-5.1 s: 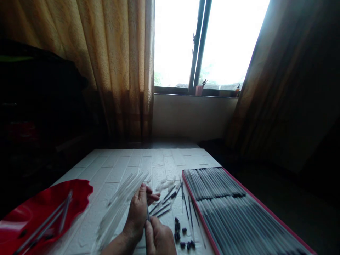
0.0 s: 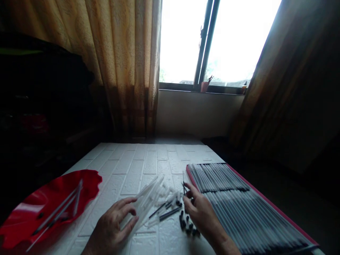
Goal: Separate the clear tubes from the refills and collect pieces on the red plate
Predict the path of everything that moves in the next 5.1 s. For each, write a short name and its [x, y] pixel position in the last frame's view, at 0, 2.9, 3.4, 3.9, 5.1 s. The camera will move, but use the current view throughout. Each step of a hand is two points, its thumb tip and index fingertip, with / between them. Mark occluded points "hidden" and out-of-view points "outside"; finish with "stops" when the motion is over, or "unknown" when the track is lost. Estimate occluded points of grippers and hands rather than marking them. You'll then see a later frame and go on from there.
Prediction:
bunch of clear tubes: [144, 202] [134, 204] stops
right hand: [184, 197]/[182, 185] [192, 228]/[186, 226] [185, 216]/[182, 221] [167, 230]/[167, 231] [168, 229]/[163, 231]

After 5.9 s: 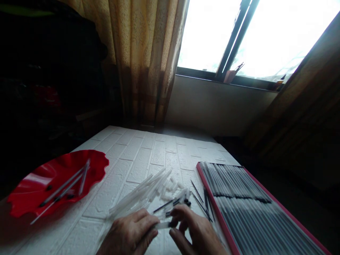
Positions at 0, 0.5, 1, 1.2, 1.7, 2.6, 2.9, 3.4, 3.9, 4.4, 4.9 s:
clear pen with black refill: [160, 226] [162, 228] [162, 227] [162, 229] [162, 233] [166, 232] [165, 243] [169, 231] [184, 244] [200, 193] [203, 187]
left hand: [155, 231]/[160, 227] [155, 232]/[160, 229] [154, 232]/[160, 229] [155, 233]/[159, 230] [155, 235]/[160, 232] [155, 234]/[153, 238] [156, 244]/[155, 242] [145, 210]/[143, 219] [140, 215]/[143, 219] [184, 212]/[187, 214] [183, 200]/[183, 202]
right hand: [172, 228]/[170, 223] [172, 223]/[174, 235] [173, 228]/[173, 232] [172, 228]/[176, 237] [172, 231]/[176, 241] [181, 230]/[186, 247] [173, 251]/[165, 236] [190, 246]/[176, 242] [202, 246]/[193, 252] [208, 199]/[204, 208] [210, 195]/[202, 199]

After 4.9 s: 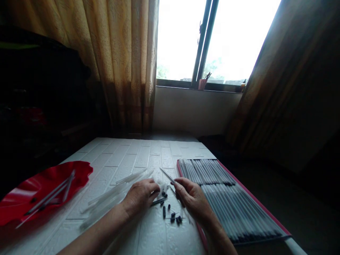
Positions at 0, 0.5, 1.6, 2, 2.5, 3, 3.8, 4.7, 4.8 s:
clear pen with black refill: [169, 178] [170, 177] [153, 190] [149, 195] [136, 193] [134, 199] [137, 196] [243, 200] hidden
left hand: [159, 193]/[160, 196] [164, 193]/[164, 193] [141, 185]/[141, 185] [141, 190]/[142, 191] [130, 175]/[138, 177] [130, 181]/[134, 185] [126, 176]/[137, 176] [131, 175]/[134, 177] [130, 174]/[133, 176]
right hand: [173, 182]/[170, 188] [173, 182]/[171, 186] [156, 193]/[151, 195] [154, 198]/[152, 209] [138, 202]/[137, 214] [136, 206]/[133, 215] [139, 201]/[138, 208] [244, 201]/[241, 203] [242, 201]/[240, 203]

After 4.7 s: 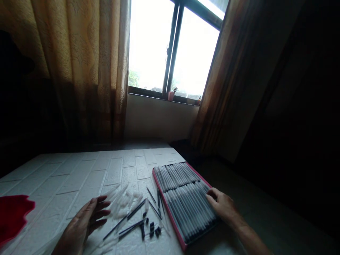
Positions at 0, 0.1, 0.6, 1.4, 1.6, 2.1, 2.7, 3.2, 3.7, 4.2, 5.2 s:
black ink refill: [113, 229] [113, 229] [113, 229] [104, 240] [98, 246] [114, 224] [134, 198] [133, 207] [133, 207] [136, 196] [134, 191]
clear pen tube: hidden hidden hidden hidden hidden hidden [95, 229] [100, 208] [101, 206] [107, 203] [133, 191]
left hand: [101, 198]/[105, 199] [100, 198]/[103, 199] [95, 196]/[99, 196] [78, 193]/[81, 191] [71, 192]/[73, 190] [85, 236]/[79, 239] [91, 198]/[92, 189] [88, 199]/[86, 197] [89, 198]/[86, 199] [99, 200]/[97, 206] [114, 212]/[116, 210]
right hand: [208, 194]/[206, 196] [207, 195]/[205, 197] [205, 190]/[202, 191] [124, 222]/[117, 223] [114, 232]/[109, 234] [124, 204]/[120, 205] [138, 194]/[139, 193] [135, 209]/[133, 207] [135, 209]/[135, 206] [137, 200]/[137, 195] [147, 184]/[145, 184]

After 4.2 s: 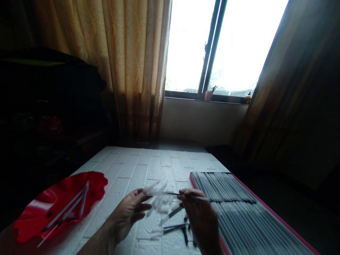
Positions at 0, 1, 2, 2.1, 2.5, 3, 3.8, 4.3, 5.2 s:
black ink refill: [184, 195] [179, 189] [187, 183] [186, 183] [189, 182] [179, 194] [162, 217] [161, 220] hidden
clear pen tube: [154, 193] [177, 189] [185, 183] [184, 182] [186, 181] [173, 201] [164, 215] [165, 217] [165, 219]
left hand: [150, 188]/[146, 193] [159, 203]/[160, 202] [151, 212]/[161, 209] [166, 215]/[173, 214] [183, 216]/[186, 216] [173, 209]/[175, 199] [164, 219]/[166, 225] [166, 222]/[169, 227] [165, 224]/[169, 228]
right hand: [183, 199]/[183, 194] [192, 186]/[188, 185] [202, 182]/[196, 181] [202, 181]/[197, 181] [202, 181]/[196, 178] [178, 195]/[173, 196] [197, 211]/[193, 213] [175, 212]/[171, 211] [173, 214]/[170, 219]

